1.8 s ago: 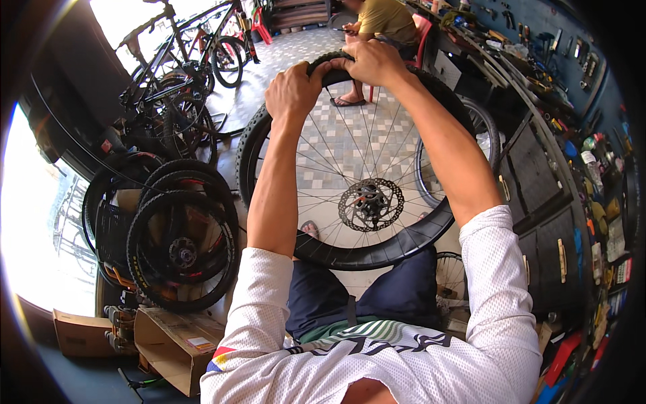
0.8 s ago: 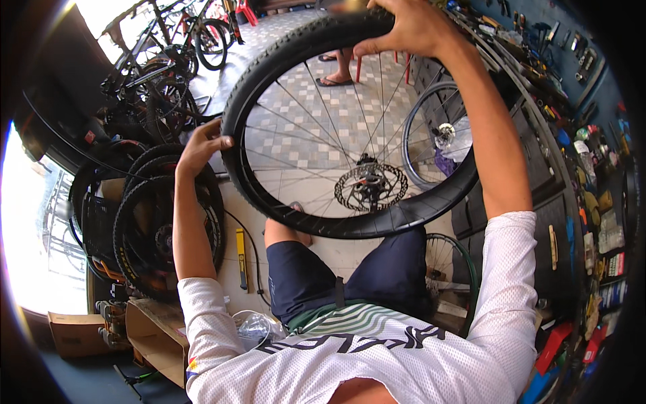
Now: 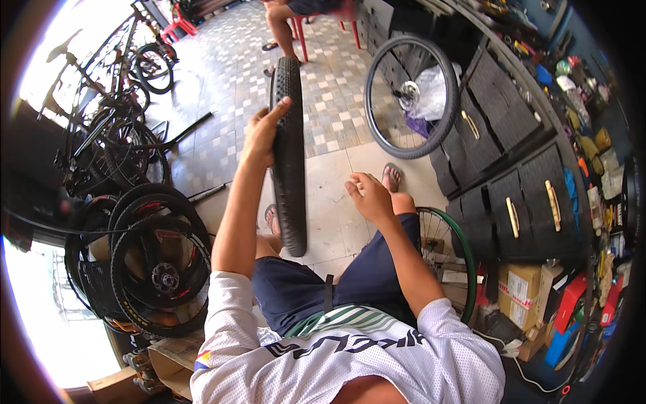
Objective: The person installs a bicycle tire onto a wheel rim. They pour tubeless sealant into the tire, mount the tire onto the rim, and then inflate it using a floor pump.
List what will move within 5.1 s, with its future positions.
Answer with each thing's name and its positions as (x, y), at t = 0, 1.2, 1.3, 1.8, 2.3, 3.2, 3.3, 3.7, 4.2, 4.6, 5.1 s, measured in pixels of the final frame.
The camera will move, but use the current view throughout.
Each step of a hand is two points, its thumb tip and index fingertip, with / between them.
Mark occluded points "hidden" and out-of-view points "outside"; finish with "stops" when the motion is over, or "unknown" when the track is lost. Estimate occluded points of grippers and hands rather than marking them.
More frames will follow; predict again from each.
black bicycle wheel with knobby tire: (289, 157) (321, 180) (317, 184) (301, 189) (293, 194) stops
small translucent plastic bottle: hidden (594, 204) (594, 204) (605, 214) (557, 222) (339, 168) (353, 167) (414, 170) (383, 188) (370, 196) (374, 195)
black tubeless sealant bottle: hidden hidden hidden hidden hidden (626, 211) hidden hidden (469, 184) (443, 190) (440, 182)
left hand: (281, 99)/(284, 108) (301, 162)/(287, 151) (299, 167)/(285, 157) (272, 186)/(261, 177) (491, 240)/(514, 169) (349, 191)/(341, 174) (362, 190)/(355, 175) (427, 188)/(421, 176) (410, 201)/(401, 185) (396, 208)/(387, 194) (399, 208)/(391, 194)
right hand: (343, 186)/(349, 177) (575, 190)/(596, 184) (586, 200)/(606, 196) (599, 220)/(608, 208) (550, 229)/(560, 181) unknown

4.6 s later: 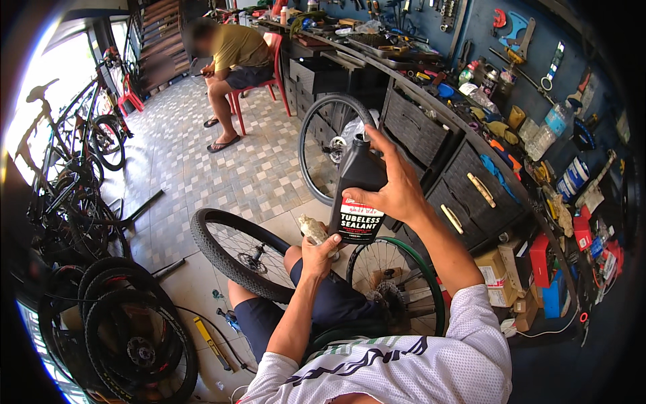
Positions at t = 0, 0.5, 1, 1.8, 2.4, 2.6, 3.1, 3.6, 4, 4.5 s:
small translucent plastic bottle: (314, 231) (318, 231) (283, 245) (274, 247) (272, 237) (270, 239) (285, 233) (344, 178) (337, 201) (332, 208)
black tubeless sealant bottle: (360, 196) (360, 195) (412, 143) (424, 157) (432, 163) (421, 157) (417, 157) (380, 199) (371, 211) (365, 213)
left hand: (339, 236)/(328, 228) (341, 236)/(332, 228) (299, 245)/(300, 241) (291, 249)/(291, 245) (289, 239)/(289, 234) (288, 242)/(286, 236) (301, 237)/(298, 230) (374, 202)/(356, 171) (366, 217)/(345, 196) (362, 222)/(341, 199)
right hand: (347, 197)/(371, 128) (350, 200)/(360, 134) (404, 134)/(422, 84) (421, 142)/(435, 95) (427, 146)/(446, 97) (417, 142)/(433, 97) (413, 145)/(427, 100) (370, 205)/(387, 140) (380, 207)/(374, 153) (377, 198)/(387, 183)

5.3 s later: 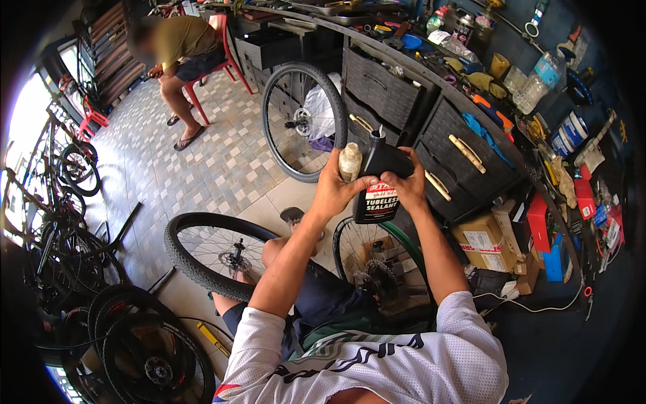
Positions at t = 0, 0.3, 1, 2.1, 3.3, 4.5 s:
black bicycle wheel with knobby tire: (228, 259) (228, 259) (228, 259) (221, 252) (213, 269) (203, 269)
small translucent plastic bottle: (349, 164) (340, 139) (229, 213) (185, 256) (190, 258) (201, 224)
black tubeless sealant bottle: (381, 182) (406, 155) (331, 146) (259, 186) (250, 207) (236, 195)
left hand: (372, 177)/(354, 157) (342, 142)/(338, 136) (234, 211)/(225, 208) (182, 259)/(180, 253) (193, 258)/(180, 256) (209, 226)/(195, 214)
right hand: (381, 177)/(393, 152) (396, 154)/(410, 127) (328, 143)/(337, 116) (251, 195)/(260, 165) (242, 216)/(247, 184) (227, 208)/(219, 181)

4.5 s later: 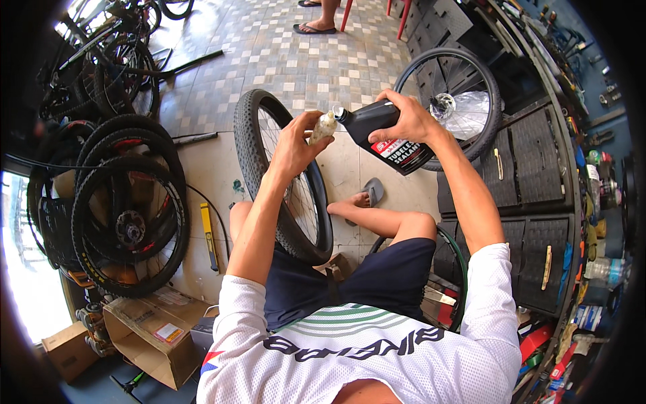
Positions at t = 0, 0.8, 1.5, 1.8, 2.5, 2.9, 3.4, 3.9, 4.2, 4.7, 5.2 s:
black tubeless sealant bottle: (390, 136) (393, 130) (395, 126) (395, 124) (395, 122) stops
right hand: (372, 141)/(379, 107) (374, 135)/(382, 100) (375, 131)/(382, 96) (375, 130)/(382, 96) (375, 129)/(381, 92) stops

